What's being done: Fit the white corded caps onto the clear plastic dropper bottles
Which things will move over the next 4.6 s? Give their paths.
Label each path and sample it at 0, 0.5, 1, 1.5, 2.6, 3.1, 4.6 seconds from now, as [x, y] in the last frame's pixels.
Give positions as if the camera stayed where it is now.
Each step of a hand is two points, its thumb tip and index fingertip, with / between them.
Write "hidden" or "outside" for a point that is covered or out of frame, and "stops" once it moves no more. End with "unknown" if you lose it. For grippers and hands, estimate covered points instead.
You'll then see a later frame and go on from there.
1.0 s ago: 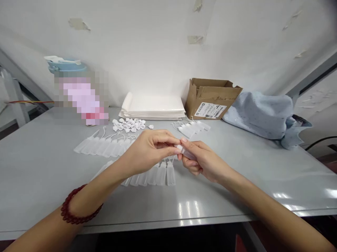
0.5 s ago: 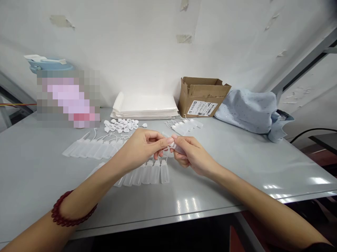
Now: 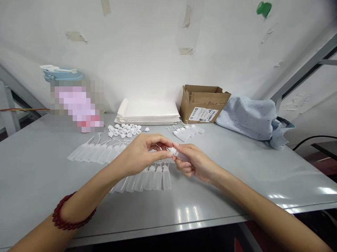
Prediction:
clear dropper bottle with white corded cap: [179, 155] [181, 154] [180, 154] [179, 151] [179, 149] [178, 149] [194, 131]
left hand: [176, 153]/[177, 149] [177, 152]/[178, 150] [178, 151]/[178, 152] [176, 145]/[174, 153] [173, 145]/[172, 150] [170, 143]/[171, 150] [145, 133]/[152, 133]
right hand: [174, 141]/[179, 160] [173, 141]/[182, 158] [174, 139]/[184, 157] [174, 143]/[175, 155] [178, 142]/[179, 157] [176, 144]/[174, 155] [191, 128]/[189, 123]

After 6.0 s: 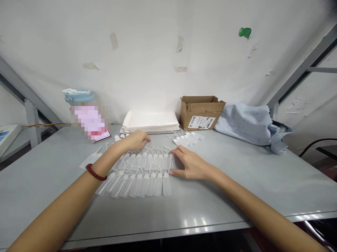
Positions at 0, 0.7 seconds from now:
clear dropper bottle with white corded cap: [173, 162] [180, 151]
left hand: [144, 141]/[152, 143] [152, 143]/[152, 140]
right hand: [172, 174]/[170, 155] [182, 157]/[174, 147]

